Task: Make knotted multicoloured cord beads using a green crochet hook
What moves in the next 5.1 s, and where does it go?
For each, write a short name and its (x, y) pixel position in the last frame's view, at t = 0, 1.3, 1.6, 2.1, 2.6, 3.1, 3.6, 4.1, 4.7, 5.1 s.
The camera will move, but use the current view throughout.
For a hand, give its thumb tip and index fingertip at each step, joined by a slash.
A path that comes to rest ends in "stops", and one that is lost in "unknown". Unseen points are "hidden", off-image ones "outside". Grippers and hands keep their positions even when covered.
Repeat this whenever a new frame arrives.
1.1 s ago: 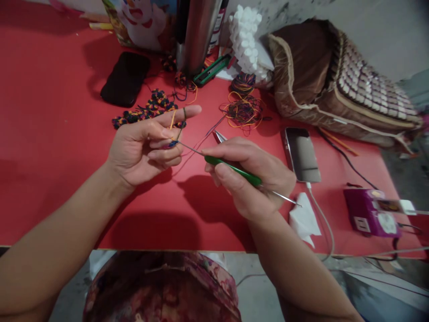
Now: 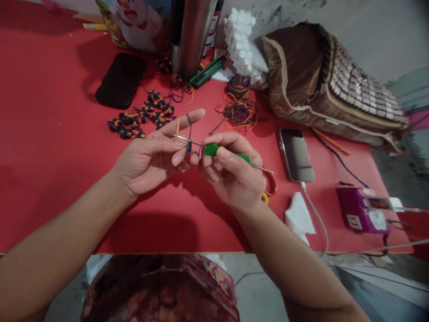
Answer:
green-handled crochet hook: (227, 155) (222, 146) (223, 148) (221, 156) (220, 154) (229, 152) (238, 152) (235, 166) (207, 171) (226, 172)
multicoloured cord with small knotted bead: (190, 148) (195, 156) (193, 157) (193, 160) (192, 157) (193, 160) (189, 154) (187, 143) (191, 138) (189, 140)
left hand: (188, 144)/(202, 116) (195, 145)/(207, 122) (196, 146)/(207, 119) (192, 145)/(205, 117) (193, 141)/(206, 119) (202, 143)/(208, 123) (201, 138)/(204, 116) (189, 131)/(188, 111) (196, 132)/(189, 100) (192, 128)/(191, 94)
right hand: (215, 143)/(207, 141) (214, 137)/(204, 146) (216, 140)/(204, 147) (210, 150)/(202, 151) (210, 145)/(204, 146) (219, 140)/(212, 149) (217, 138)/(215, 148) (204, 147)/(199, 156) (191, 156)/(178, 146) (199, 155)/(191, 154)

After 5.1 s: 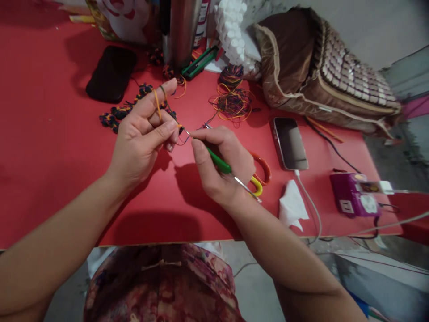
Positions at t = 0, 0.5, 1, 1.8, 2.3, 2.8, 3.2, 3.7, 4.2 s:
green-handled crochet hook: (217, 160) (230, 137) (222, 134) (207, 154) (218, 149) (223, 149) (227, 149) (214, 143) (218, 140)
multicoloured cord with small knotted bead: (180, 130) (180, 137) (187, 129) (188, 134) (175, 125) (167, 129) (161, 152) (179, 144) (181, 140)
left hand: (182, 117)/(180, 82) (179, 123)/(186, 99) (186, 123)/(186, 97) (185, 126)/(183, 93) (172, 115)/(176, 86) (163, 117)/(183, 96) (166, 137)/(194, 124) (183, 142)/(198, 121) (183, 131)/(193, 105)
right hand: (190, 144)/(183, 143) (209, 120)/(207, 132) (209, 114)/(204, 122) (190, 145)/(180, 128) (197, 142)/(190, 125) unknown

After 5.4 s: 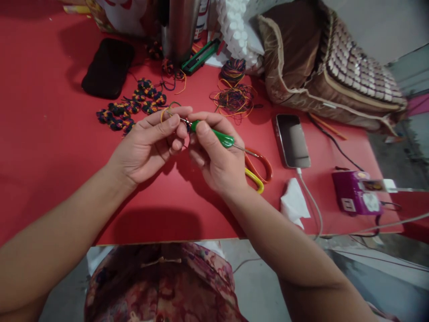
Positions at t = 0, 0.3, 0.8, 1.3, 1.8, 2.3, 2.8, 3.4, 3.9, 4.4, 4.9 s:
green-handled crochet hook: (212, 134) (198, 123) (210, 131) (208, 138) (209, 145) (210, 145) (198, 118) hidden hidden hidden hidden
multicoloured cord with small knotted bead: (188, 126) (168, 109) (186, 124) (186, 126) (187, 128) (184, 128) (166, 110) (177, 128) (178, 131) stops
left hand: (178, 113)/(188, 111) (164, 100)/(167, 94) (177, 113)/(186, 102) (177, 111)/(182, 104) (176, 113)/(184, 109) (178, 114)/(184, 110) (158, 97)/(163, 91) (176, 116)/(180, 116) (178, 116)/(184, 118) stops
right hand: (193, 119)/(192, 118) (169, 144)/(173, 135) (184, 126)/(191, 132) (177, 131)/(186, 135) (181, 140)/(195, 119) (187, 136)/(182, 125) (162, 145)/(183, 162) (170, 135)/(172, 128) (176, 133)/(178, 136) (174, 134)/(176, 128) (179, 135)/(177, 138)

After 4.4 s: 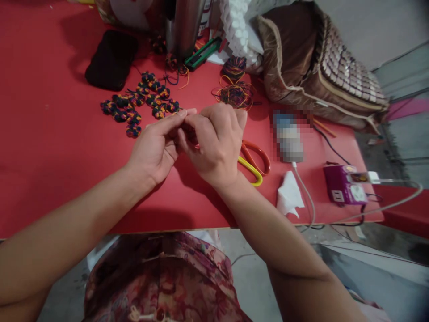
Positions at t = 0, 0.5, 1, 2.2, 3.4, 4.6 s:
green-handled crochet hook: hidden hidden hidden (232, 127) (243, 130) (212, 146)
multicoloured cord with small knotted bead: (185, 126) (185, 123) (184, 121) (195, 118) (192, 119) (195, 111)
left hand: (183, 113)/(189, 112) (184, 111)/(191, 110) (182, 107)/(189, 107) (186, 107)/(199, 100) (200, 105)/(204, 100) (194, 101)/(195, 77)
right hand: (179, 125)/(181, 120) (186, 125)/(183, 129) (185, 126)/(178, 130) (217, 112)/(202, 114) (225, 107)/(214, 121) (181, 143)/(181, 126)

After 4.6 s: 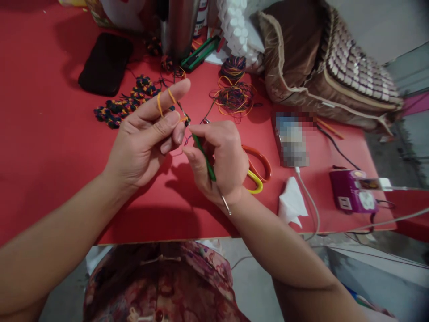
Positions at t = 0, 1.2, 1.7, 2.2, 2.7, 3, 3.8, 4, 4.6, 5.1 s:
green-handled crochet hook: (204, 157) (220, 152) (234, 132) (223, 133) (223, 132) (221, 138) (215, 146) (218, 144) (224, 145) (229, 142)
multicoloured cord with small knotted bead: (187, 121) (184, 124) (181, 135) (187, 124) (186, 123) (186, 123) (177, 124) (177, 124) (168, 121) (170, 124)
left hand: (186, 109)/(185, 85) (184, 112)/(188, 94) (177, 121)/(190, 109) (185, 116)/(187, 98) (183, 116)/(189, 98) (182, 119)/(187, 96) (169, 118)/(178, 97) (171, 114)/(179, 94) (156, 109)/(177, 92) (163, 113)/(180, 92)
right hand: (173, 154)/(172, 136) (200, 131)/(190, 134) (215, 107)/(210, 128) (219, 98)/(204, 119) (232, 94)/(205, 118) (214, 109)/(202, 124) (205, 129)/(190, 125) (208, 119)/(197, 128) (214, 120)/(201, 131) (220, 113)/(208, 127)

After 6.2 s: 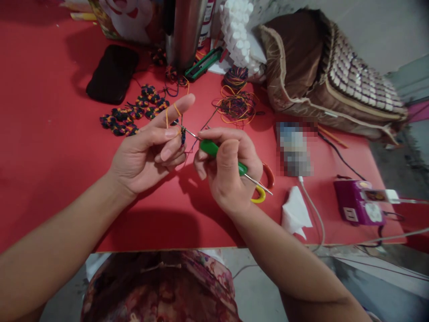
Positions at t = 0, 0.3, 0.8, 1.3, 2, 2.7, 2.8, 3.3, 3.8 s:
green-handled crochet hook: (223, 157) (224, 147) (216, 167) (218, 161) (226, 159) (205, 171) (207, 171) (204, 169) (216, 169)
left hand: (181, 126)/(194, 100) (183, 126)/(194, 111) (187, 131)/(194, 106) (179, 121)/(184, 101) (177, 127)/(190, 97) (185, 129)/(190, 103) (183, 130)/(192, 105) (184, 129)/(189, 105) (178, 125)/(183, 101)
right hand: (220, 143)/(205, 136) (231, 121)/(201, 131) (195, 146)/(190, 138) (207, 147)/(189, 138) (214, 143)/(201, 137) (182, 154)/(174, 145) (185, 154)/(178, 141) (180, 155)/(172, 142) (192, 152)/(182, 144)

